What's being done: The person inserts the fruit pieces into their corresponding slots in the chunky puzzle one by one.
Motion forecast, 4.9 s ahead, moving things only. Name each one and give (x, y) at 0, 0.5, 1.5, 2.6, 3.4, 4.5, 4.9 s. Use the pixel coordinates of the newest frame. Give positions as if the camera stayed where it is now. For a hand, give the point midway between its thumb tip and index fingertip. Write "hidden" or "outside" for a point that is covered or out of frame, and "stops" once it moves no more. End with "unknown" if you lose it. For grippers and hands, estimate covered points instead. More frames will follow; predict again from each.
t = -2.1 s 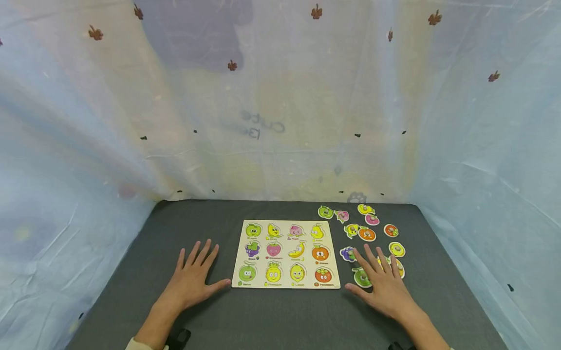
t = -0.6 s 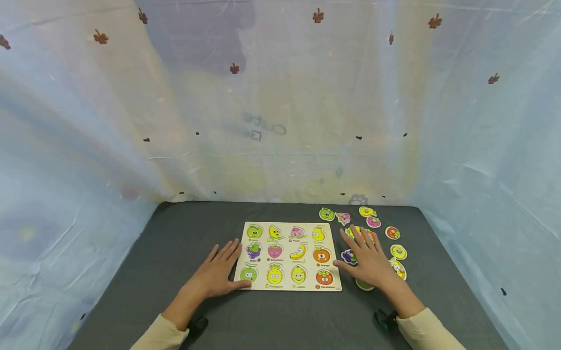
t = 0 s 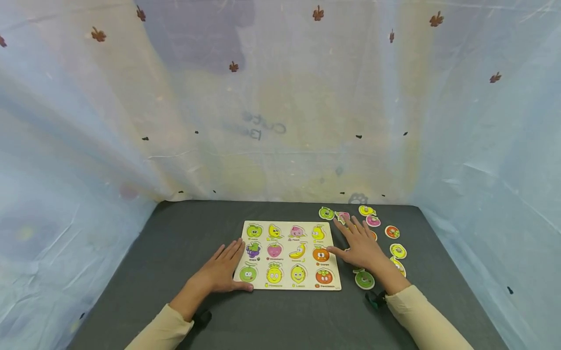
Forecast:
green apple puzzle piece: (326, 213) (326, 213) (326, 213) (326, 212) (320, 212) (292, 218) (284, 221)
right hand: (330, 236) (327, 226) (328, 214) (323, 212) (318, 212) (288, 219) (280, 221)

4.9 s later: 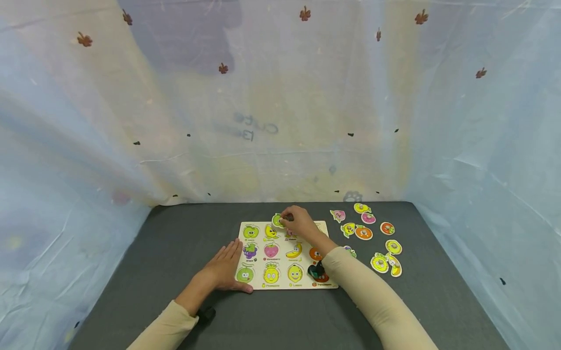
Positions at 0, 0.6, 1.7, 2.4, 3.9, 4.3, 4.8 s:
green apple puzzle piece: (279, 221) (269, 224) (252, 229) stops
right hand: (276, 221) (266, 224) (250, 228) (247, 230) (246, 231) (247, 231) (256, 233)

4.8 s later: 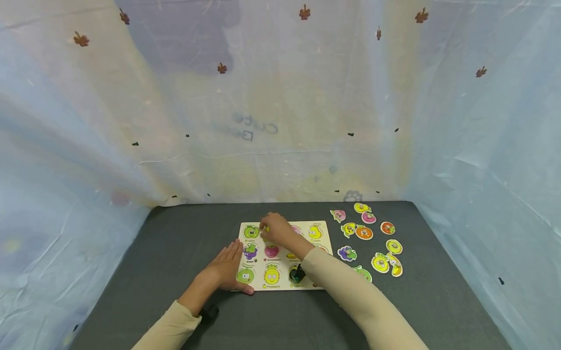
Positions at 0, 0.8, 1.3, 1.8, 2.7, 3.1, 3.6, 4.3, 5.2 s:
yellow mango puzzle piece: (349, 229) (349, 229) (349, 229) (349, 229) (349, 229) (349, 229) (347, 230) (347, 230) (334, 226)
right hand: (256, 234) (277, 228) (294, 226) (314, 224) (344, 225) (348, 227) (347, 229) (346, 230) (332, 226)

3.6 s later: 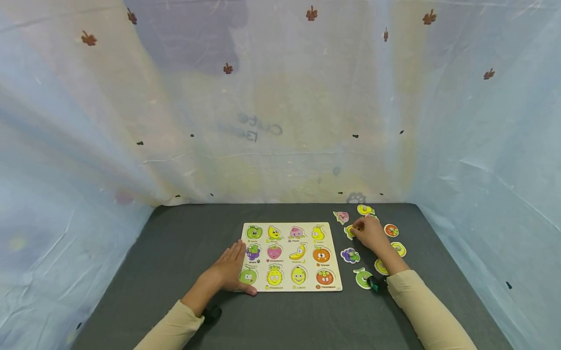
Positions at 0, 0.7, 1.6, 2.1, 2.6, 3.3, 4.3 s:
yellow mango puzzle piece: (351, 231) (350, 232) (338, 227) (329, 227) (320, 228) (304, 228) (284, 229)
right hand: (350, 231) (349, 231) (336, 228) (325, 229) (316, 229) (299, 230) (279, 231)

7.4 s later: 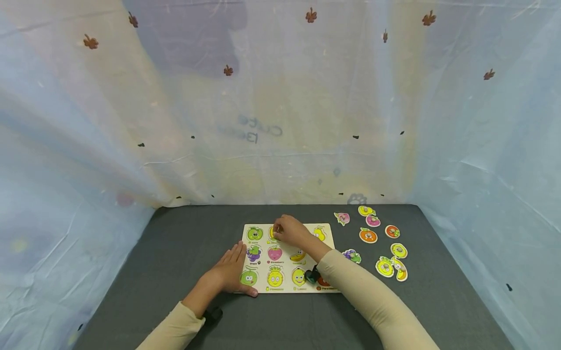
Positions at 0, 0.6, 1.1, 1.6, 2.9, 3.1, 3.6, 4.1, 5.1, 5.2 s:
right hand: (270, 236) (276, 236) (283, 237) (294, 233) (327, 218) (331, 217) (338, 216) stops

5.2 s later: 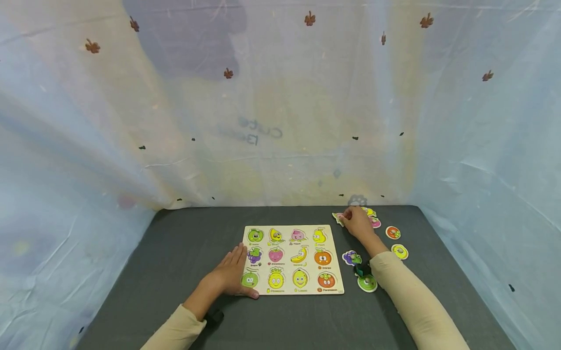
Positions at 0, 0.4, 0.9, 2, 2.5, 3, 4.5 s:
pink peach puzzle piece: (340, 219) (337, 218) (329, 220) (313, 225) (308, 226) (300, 231) (298, 233)
right hand: (339, 219) (336, 218) (327, 220) (310, 227) (304, 229) (299, 232) (294, 236)

